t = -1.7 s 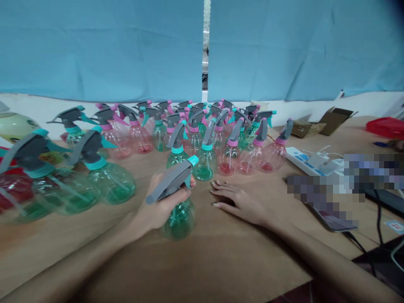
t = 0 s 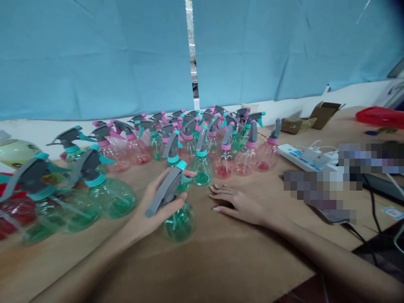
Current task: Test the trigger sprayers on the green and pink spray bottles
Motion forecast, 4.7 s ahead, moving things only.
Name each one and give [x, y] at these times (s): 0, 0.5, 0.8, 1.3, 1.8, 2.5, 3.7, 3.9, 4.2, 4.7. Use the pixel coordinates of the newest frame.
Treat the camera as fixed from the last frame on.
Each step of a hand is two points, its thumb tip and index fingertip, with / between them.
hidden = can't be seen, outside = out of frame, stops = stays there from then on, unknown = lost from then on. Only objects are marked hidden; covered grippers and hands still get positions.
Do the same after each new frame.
green spray bottle with grey and teal trigger: [176, 210] [178, 214] [178, 219] [178, 221] [179, 219] [179, 220] [178, 223] stops
left hand: [187, 195]/[190, 171] [187, 197]/[192, 181] [187, 202]/[193, 193] [187, 202]/[192, 197] [190, 199]/[195, 190] [191, 197]/[195, 185] [187, 202]/[192, 198] unknown
right hand: [216, 212]/[208, 197] [217, 211]/[207, 198] [216, 212]/[208, 199] [216, 212]/[207, 198] [216, 211]/[208, 198] [216, 212]/[208, 199] [216, 212]/[208, 199] [216, 212]/[208, 199] [218, 213]/[209, 201] [175, 263]/[184, 200]

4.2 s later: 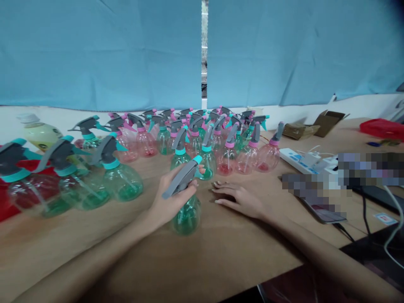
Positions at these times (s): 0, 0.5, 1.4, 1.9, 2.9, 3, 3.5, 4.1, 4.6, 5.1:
green spray bottle with grey and teal trigger: [185, 204] [184, 203] [153, 175] [152, 169] [151, 166] stops
green spray bottle with grey and teal trigger: [181, 157] [181, 157] [181, 157] [181, 157] [181, 165] [183, 170] [186, 203] [179, 202] [178, 197] [178, 197]
left hand: [198, 182]/[203, 170] [196, 184]/[196, 170] [130, 212]/[134, 195] [140, 207]/[145, 195] [162, 195]/[164, 190] [166, 189]/[167, 183] [200, 180]/[199, 161] [189, 181]/[199, 166] [189, 179]/[198, 167] [188, 180]/[197, 171]
right hand: [219, 204]/[211, 193] [178, 238]/[189, 188] [147, 191]/[159, 168] [149, 185]/[158, 160] [171, 171]/[187, 156] [173, 176]/[188, 161] [169, 221]/[188, 189] [211, 220]/[206, 196] [206, 209]/[200, 191] [206, 208]/[201, 191]

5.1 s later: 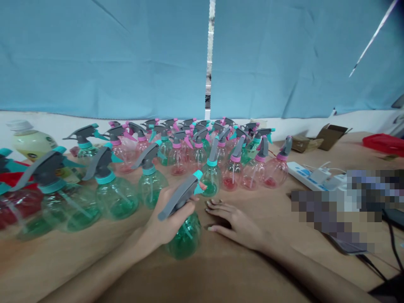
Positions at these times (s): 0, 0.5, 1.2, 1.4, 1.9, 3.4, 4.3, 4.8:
left hand: [194, 201]/[204, 190] [194, 201]/[198, 200] [195, 200]/[196, 199] [196, 200]/[198, 196] [196, 199]/[198, 199] [195, 201]/[203, 192] [196, 199]/[205, 189] [197, 199]/[200, 196]

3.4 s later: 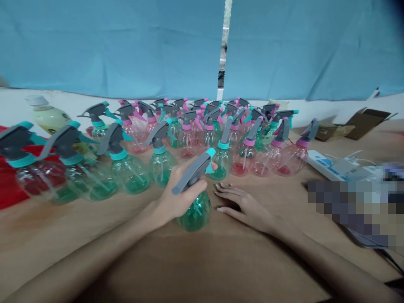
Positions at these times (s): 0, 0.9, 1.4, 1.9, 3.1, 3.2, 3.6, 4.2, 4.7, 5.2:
left hand: [204, 181]/[212, 172] [205, 179]/[214, 170] [206, 178]/[209, 176] [203, 179]/[202, 181] [206, 178]/[212, 174] [206, 177]/[211, 175] [206, 175]/[211, 171] [207, 175]/[207, 174] [207, 176]/[208, 174] [204, 177]/[210, 174]

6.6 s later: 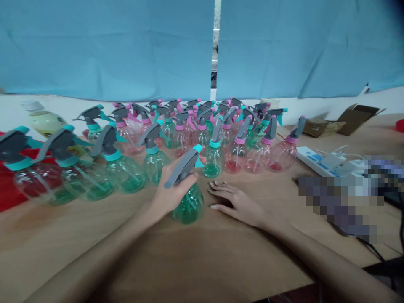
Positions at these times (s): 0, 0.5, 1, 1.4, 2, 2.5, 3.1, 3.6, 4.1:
green spray bottle with grey and teal trigger: [186, 192] [186, 192] [186, 193] [186, 195] [189, 194] [190, 180] [187, 161] [182, 157] [183, 152]
right hand: [214, 210]/[207, 191] [214, 210]/[207, 191] [213, 210]/[207, 192] [215, 214]/[207, 198] [177, 230]/[193, 176] [180, 197]/[191, 171] [176, 172]/[193, 155] [174, 168]/[190, 146] [206, 155]/[219, 142]

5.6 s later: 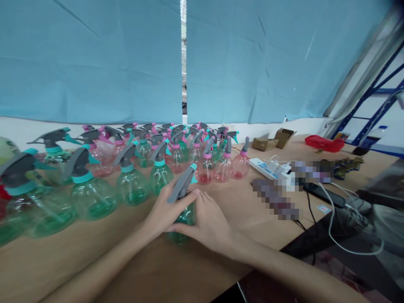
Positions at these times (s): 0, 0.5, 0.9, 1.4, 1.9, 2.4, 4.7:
green spray bottle with grey and teal trigger: [182, 212] [179, 208] [175, 203] stops
left hand: [196, 190]/[195, 182] [191, 192]/[195, 180] [187, 190]/[191, 178] [186, 188]/[193, 185] [184, 189]/[187, 188] [184, 188]/[190, 185] [185, 189]/[188, 189]
right hand: [168, 228]/[183, 194] [205, 215]/[204, 198] [208, 205]/[205, 196] [198, 204]/[194, 197] [197, 202]/[193, 196] [198, 203]/[193, 195] [199, 202]/[195, 191]

